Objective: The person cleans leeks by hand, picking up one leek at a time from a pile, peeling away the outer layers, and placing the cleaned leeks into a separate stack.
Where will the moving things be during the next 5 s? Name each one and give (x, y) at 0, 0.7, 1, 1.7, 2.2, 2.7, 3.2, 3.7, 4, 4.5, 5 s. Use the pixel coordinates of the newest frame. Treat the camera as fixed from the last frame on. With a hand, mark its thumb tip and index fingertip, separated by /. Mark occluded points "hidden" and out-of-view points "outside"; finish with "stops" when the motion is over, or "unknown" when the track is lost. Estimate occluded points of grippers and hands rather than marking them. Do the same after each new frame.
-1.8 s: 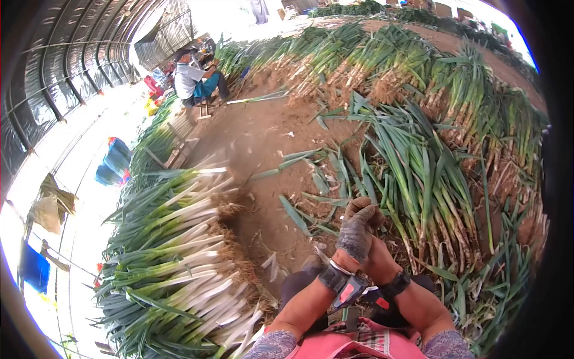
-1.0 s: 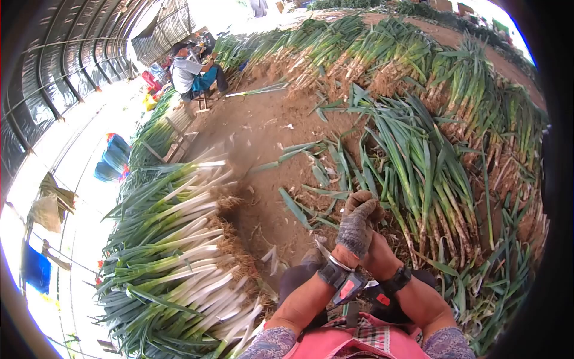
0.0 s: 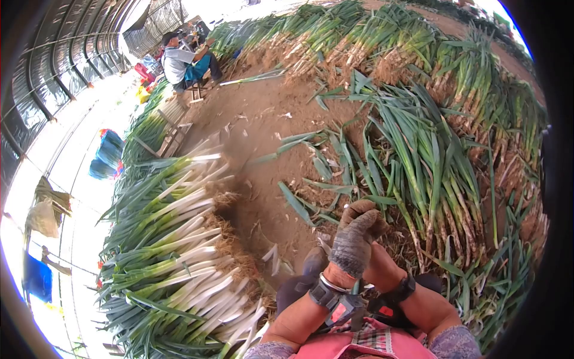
thick leek with long white stalk: (401, 206) (401, 206) (401, 206) (401, 206) (401, 206) (401, 206) (413, 213) (511, 155) (493, 115) (384, 169) (393, 218)
left hand: (371, 215)/(370, 206) (369, 219)/(369, 208) (370, 218)/(369, 210) (370, 215)/(369, 206) (325, 215)/(335, 210) (317, 213)/(318, 207) (338, 199)/(340, 191) (386, 227)/(389, 216) (388, 219)/(388, 208) (378, 212)/(377, 193) (388, 208)/(403, 210)
right hand: (352, 261)/(344, 249) (351, 262)/(342, 250) (349, 264)/(341, 252) (344, 260)/(338, 241) (442, 175)/(437, 170) (409, 228)/(415, 216) (420, 249)/(429, 240) (506, 226)/(513, 217) (513, 200)/(521, 178) (449, 217)/(455, 198) (429, 245)/(434, 224)

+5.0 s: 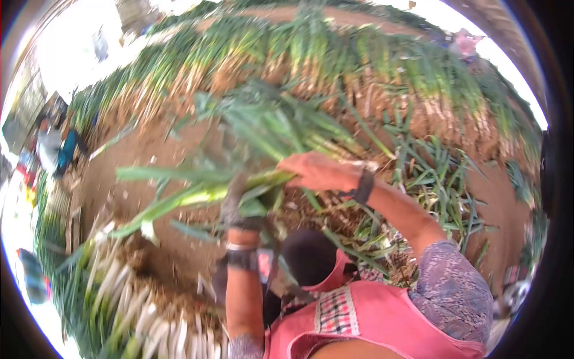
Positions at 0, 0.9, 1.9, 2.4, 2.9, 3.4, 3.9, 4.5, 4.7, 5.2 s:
thick leek with long white stalk: (247, 184) (253, 189) (231, 188) (237, 184) (245, 178) (244, 180) (248, 182) (245, 190) (245, 194) (219, 223)
left hand: (235, 178)/(252, 173) (257, 174)/(268, 174) (245, 180)/(245, 174) (261, 195)/(256, 183) (265, 185)/(259, 180) (227, 178)/(233, 173) (240, 178)/(239, 167) (226, 185)/(233, 168) (223, 186)/(233, 174) (135, 214)/(152, 211)
right hand: (291, 185)/(282, 167) (292, 193)/(280, 174) (343, 166)/(341, 152) (270, 195)/(262, 175) (290, 194)/(295, 187) (401, 172)/(398, 173) (292, 190)/(289, 186) (311, 164)/(304, 166) (319, 159)/(312, 162) (452, 198)/(455, 199)

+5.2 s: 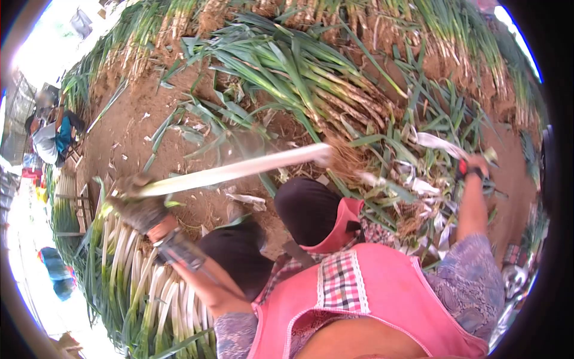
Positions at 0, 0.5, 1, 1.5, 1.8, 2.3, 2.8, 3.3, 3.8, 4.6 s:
thick leek with long white stalk: (205, 178) (203, 150) (189, 164) (195, 154) (206, 151) (216, 164) (248, 152) stops
left hand: (110, 191)/(126, 183) (114, 194)/(133, 181) (123, 188)/(138, 178) (125, 181)/(131, 172) (135, 171)/(140, 162) (169, 145)/(178, 154) (203, 133)/(213, 142) (200, 134)/(211, 143) (203, 133)/(214, 143) (209, 132)/(219, 140)
right hand: (469, 155)/(472, 157) (376, 132)/(371, 126) (333, 113)/(321, 110) (356, 122)/(343, 121) (370, 129)/(356, 123) (356, 183)/(345, 166) (389, 174)/(385, 160) (401, 163)/(387, 152) (394, 163)/(390, 145) (382, 159)/(382, 145)

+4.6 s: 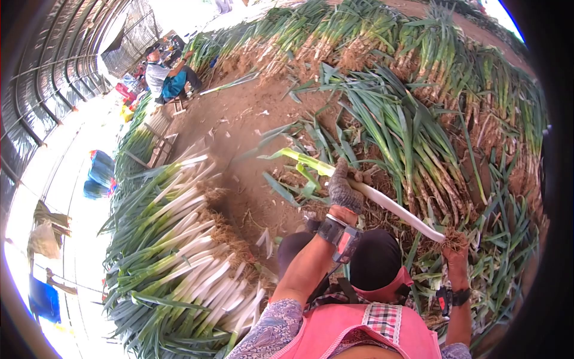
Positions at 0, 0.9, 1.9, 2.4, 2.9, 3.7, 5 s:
thick leek with long white stalk: (361, 187) (350, 173) (354, 174) (333, 176) (358, 175) (330, 185) (291, 179)
left hand: (341, 159)/(345, 169) (315, 153)/(317, 160) (302, 160)/(304, 165) (319, 155)/(317, 164) (297, 156)/(297, 162) (291, 147)/(292, 154) (262, 155)/(267, 163)
right hand: (447, 244)/(452, 234) (479, 276)/(484, 270) (440, 208)/(440, 191) (444, 239)/(447, 234) (432, 214)/(437, 195) (420, 267)/(421, 263) (420, 269)/(422, 262)

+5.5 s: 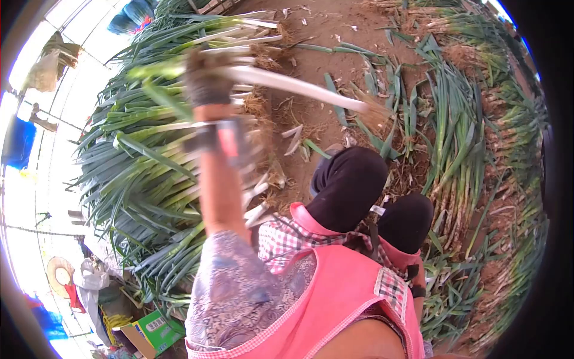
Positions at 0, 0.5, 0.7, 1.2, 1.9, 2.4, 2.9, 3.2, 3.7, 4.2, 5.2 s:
thick leek with long white stalk: (251, 76) (186, 173) (193, 147) (193, 147) hidden hidden hidden hidden hidden hidden hidden
leek with long green leaves: hidden hidden hidden hidden hidden (492, 175) (474, 145) (482, 160) (528, 226) (492, 140) (452, 123)
left hand: (198, 49)/(200, 59) (174, 166)/(184, 158) (192, 150)/(196, 149) (287, 86)/(288, 86) (435, 166)/(435, 173) (461, 135)/(458, 139) (431, 107)/(432, 108) (453, 113)/(450, 115) (469, 158)/(471, 156) (465, 131)/(467, 127) (432, 102)/(431, 101)
right hand: (413, 256)/(409, 248) (405, 261)/(407, 256) (406, 262)/(409, 259) (390, 279)/(391, 279) (377, 276)/(378, 275) (422, 230)/(423, 228) (431, 186)/(437, 190) (429, 213)/(429, 215) (480, 246)/(485, 244) (478, 189)/(490, 183) (502, 225)/(506, 216)

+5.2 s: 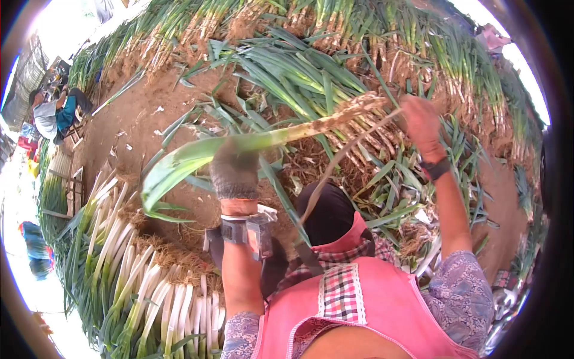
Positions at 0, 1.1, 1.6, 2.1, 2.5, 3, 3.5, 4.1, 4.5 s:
leek with long green leaves: (256, 142) (277, 132) (288, 143) (283, 143) (302, 142) (300, 137) (302, 137) (292, 131) (255, 134)
left hand: (228, 141)/(228, 138) (274, 145)/(257, 123) (278, 144)/(273, 127) (270, 142)/(263, 129) (283, 140)/(277, 127) (274, 132)/(278, 129) (257, 130)/(265, 130) (233, 130)/(247, 129) (202, 140)/(213, 135)
right hand: (407, 109)/(401, 100) (319, 135)/(307, 123) (325, 156)/(312, 141) (447, 156)/(452, 151) (375, 153)/(380, 133) (337, 150)/(334, 146) (380, 132)/(381, 132) (403, 123)/(403, 108) (430, 152)/(432, 145)

